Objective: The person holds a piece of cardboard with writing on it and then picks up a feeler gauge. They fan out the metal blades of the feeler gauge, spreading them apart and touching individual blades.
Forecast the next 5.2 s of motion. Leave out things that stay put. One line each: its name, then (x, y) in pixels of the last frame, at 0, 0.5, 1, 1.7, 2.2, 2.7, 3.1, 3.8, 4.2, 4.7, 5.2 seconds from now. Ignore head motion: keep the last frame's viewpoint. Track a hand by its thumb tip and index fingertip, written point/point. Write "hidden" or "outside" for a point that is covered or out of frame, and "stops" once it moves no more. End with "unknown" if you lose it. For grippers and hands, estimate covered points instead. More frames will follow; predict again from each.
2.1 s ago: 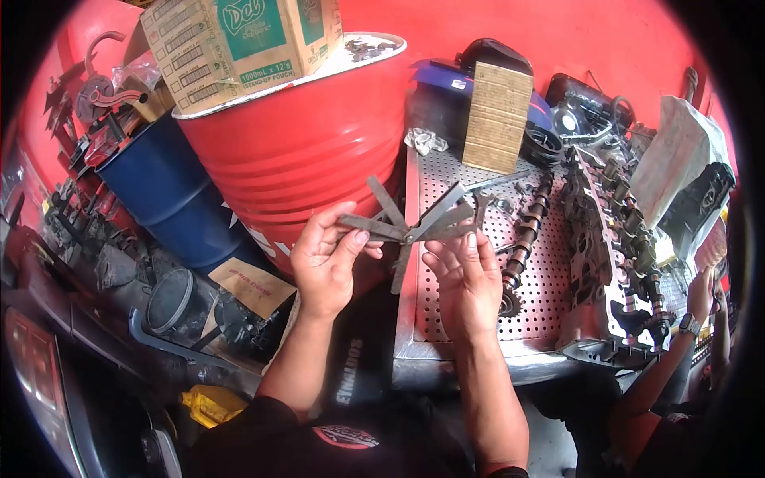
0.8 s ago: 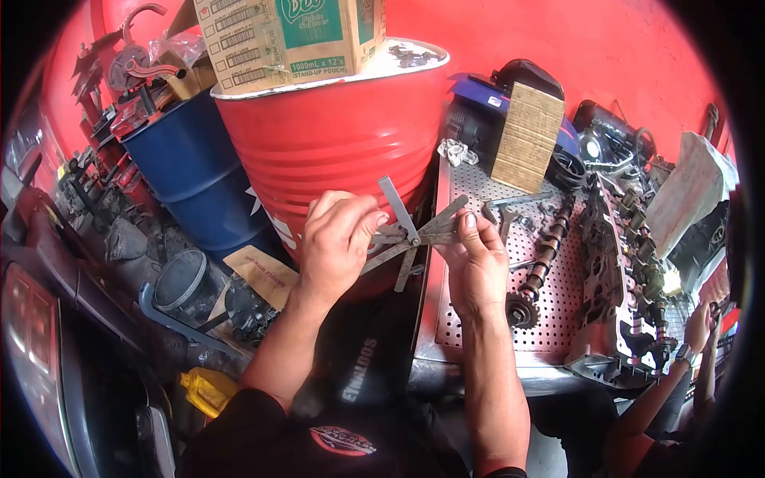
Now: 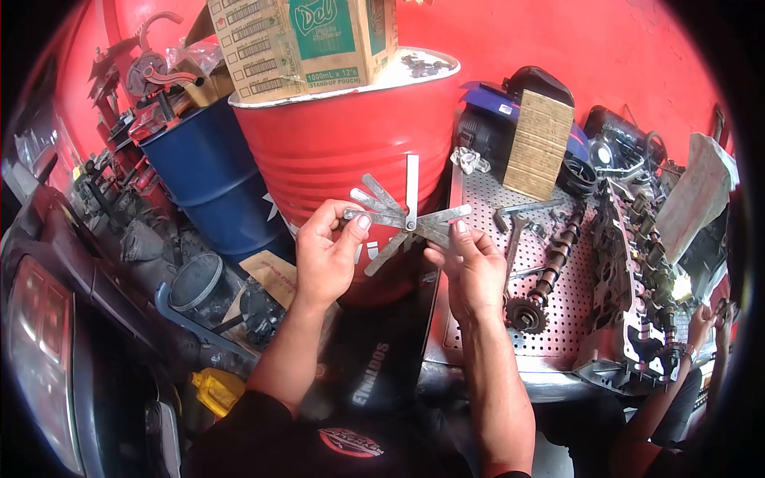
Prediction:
metal feeler gauge: (410, 222) (383, 221) (385, 216) (394, 205) (399, 203) (396, 212) (392, 208) (380, 201) (375, 206) (388, 212) (396, 208)
left hand: (362, 217)/(363, 216) (330, 195)/(339, 201) (335, 196)/(332, 186) (407, 239)/(403, 236) (416, 240)/(408, 229) (415, 249)/(408, 238) (407, 245)/(404, 232) (385, 238)/(389, 218) (380, 239)/(387, 220) (376, 234)/(395, 215) (400, 235)/(405, 220)
right hand: (460, 224)/(453, 226) (435, 241)/(430, 234) (437, 243)/(435, 234) (431, 244)/(432, 236) (427, 250)/(429, 235) (435, 244)/(429, 239) (439, 236)/(434, 238) (414, 259)/(410, 244) (405, 266)/(404, 249) (388, 273)/(399, 251) (403, 266)/(411, 241)

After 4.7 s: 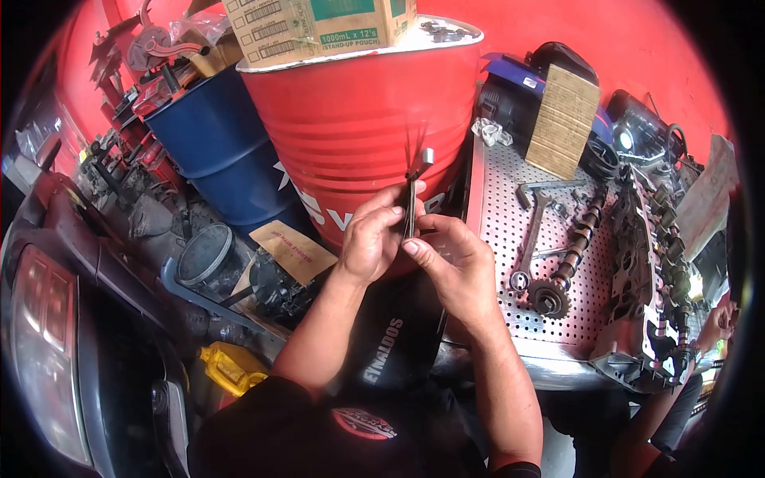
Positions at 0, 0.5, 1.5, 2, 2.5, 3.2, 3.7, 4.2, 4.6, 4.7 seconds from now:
metal feeler gauge: (411, 180) (420, 176) (421, 178) (418, 176) (425, 180) (413, 176) (427, 172) (430, 177) (453, 176) (472, 172)
left hand: (397, 204)/(417, 184) (424, 206)/(428, 190) (431, 211)/(433, 206) (428, 206)/(428, 197) (450, 219)/(438, 194) (447, 211)/(434, 193) (440, 222)/(443, 191) (446, 224)/(440, 196) (442, 211)/(446, 188) (433, 207)/(445, 190)
right hand: (409, 247)/(421, 223) (425, 240)/(435, 213) (472, 220)/(472, 207) (477, 215)/(472, 206) (481, 215)/(479, 208) (468, 217)/(468, 211) (469, 218)/(468, 212) (463, 224)/(462, 217) (468, 220)/(463, 210) (477, 218)/(471, 209)

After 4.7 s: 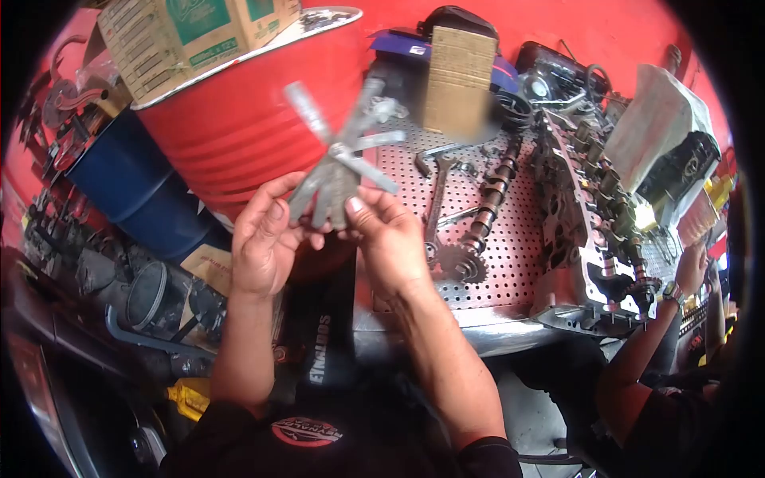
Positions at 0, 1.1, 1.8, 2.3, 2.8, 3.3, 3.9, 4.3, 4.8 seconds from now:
metal feeler gauge: (338, 153) (358, 153) (359, 160) (355, 156) (350, 158) (341, 165) (347, 162) stops
left hand: (288, 201)/(306, 180) (304, 210)/(308, 193) (321, 217)/(320, 203) (302, 216)/(295, 199) (315, 212)/(301, 207) (301, 216)/(296, 218) (262, 199)/(251, 199) (321, 218)/(335, 226) (321, 217)/(330, 230)
right hand: (351, 199)/(348, 191) (366, 194)/(362, 177) (339, 206)/(356, 178) (349, 199)/(358, 177) (343, 202)/(357, 183) (339, 206)/(349, 187) (342, 201)/(346, 191) (350, 193)/(345, 194) (354, 192)/(341, 200)

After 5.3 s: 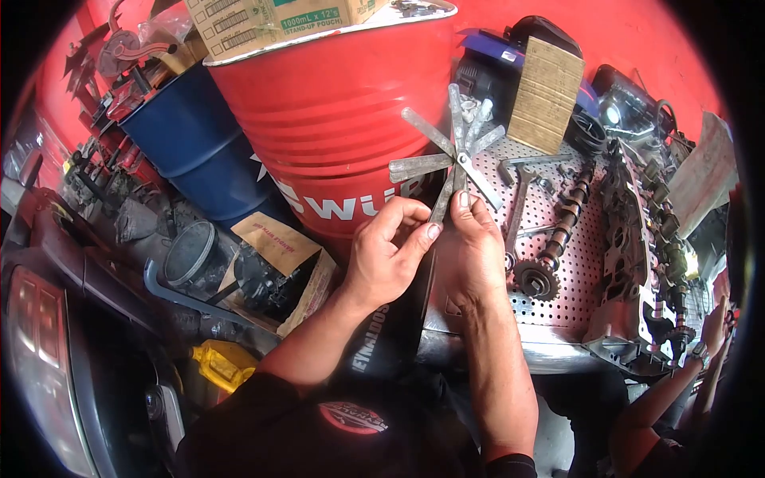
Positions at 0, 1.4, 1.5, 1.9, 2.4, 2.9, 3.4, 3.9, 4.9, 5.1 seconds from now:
metal feeler gauge: (461, 159) (454, 160) (456, 160) (443, 163) (420, 161) (395, 169) (410, 181) (410, 188) (416, 219) (418, 216)
left hand: (433, 226)/(421, 214) (416, 216)/(384, 186) (419, 220)/(378, 178) (409, 217)/(396, 157) (385, 211)/(380, 180) (426, 224)/(372, 152) (414, 233)/(385, 162) (413, 241)/(388, 170) (428, 152)/(432, 138) (403, 149)/(403, 139)
right hand: (462, 194)/(450, 189) (447, 197)/(443, 188) (448, 196)/(443, 188) (443, 196)/(439, 184) (473, 188)/(457, 184) (459, 191)/(436, 189) (473, 191)/(462, 181) (467, 193)/(460, 177) stops

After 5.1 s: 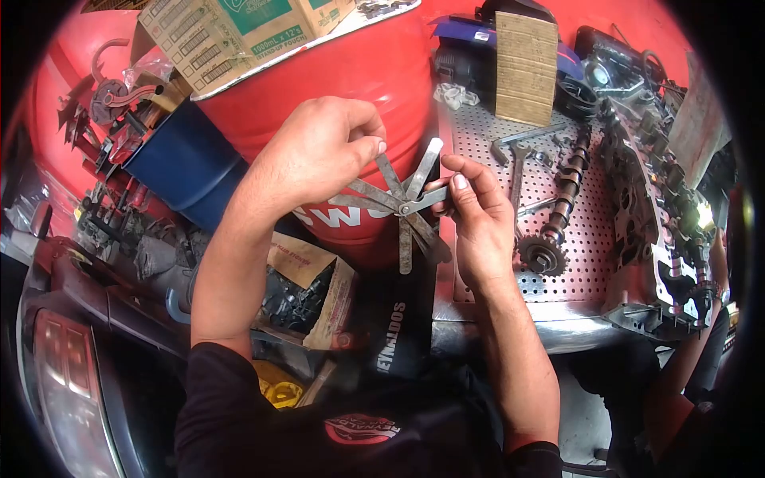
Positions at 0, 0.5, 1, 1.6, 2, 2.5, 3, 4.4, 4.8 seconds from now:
metal feeler gauge: (405, 209) (404, 217) (407, 216) (409, 220) (411, 218) (410, 207) (393, 180) (393, 189) (415, 197)
left hand: (377, 147)/(377, 138) (423, 155)/(424, 137) (407, 137)/(402, 145) (403, 138)/(402, 139) (400, 156)/(402, 144) (394, 158)/(404, 126) (360, 168)/(367, 133) (345, 158)/(341, 154) (359, 169)/(358, 165)
right hand: (455, 176)/(443, 160) (451, 175)/(455, 148) (453, 174)/(456, 148) (455, 173)/(454, 151) (455, 173)/(456, 152) (460, 173)/(462, 151) (434, 198)/(447, 182) (458, 185)/(454, 177) (478, 180)/(482, 167)

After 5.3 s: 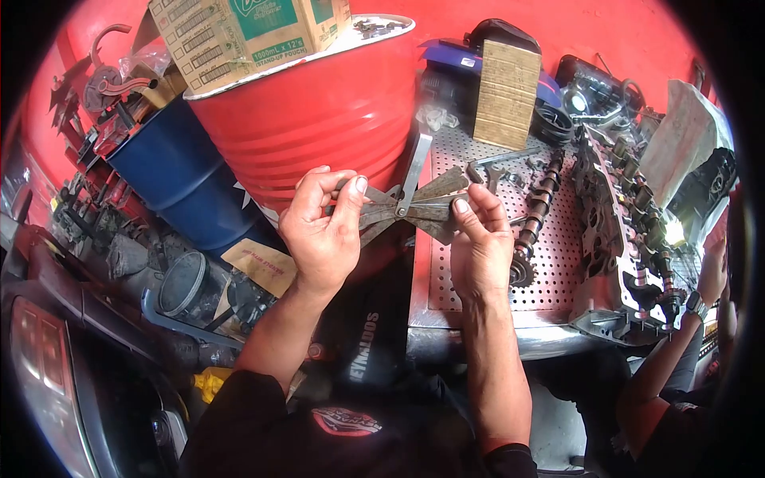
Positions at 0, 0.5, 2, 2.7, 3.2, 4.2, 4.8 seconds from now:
metal feeler gauge: (402, 210) (406, 209) (418, 216) (407, 212) (408, 215) (407, 220) (409, 222)
left hand: (360, 181)/(353, 178) (367, 172)/(362, 172) (376, 190)/(371, 192) (366, 173)/(366, 168) (368, 182)/(367, 163) stops
right hand: (461, 203)/(471, 188) (465, 202)/(471, 188) (458, 201)/(449, 198) (455, 210)/(454, 196) (453, 216)/(452, 200) (454, 218)/(456, 197) (460, 218)/(458, 206)

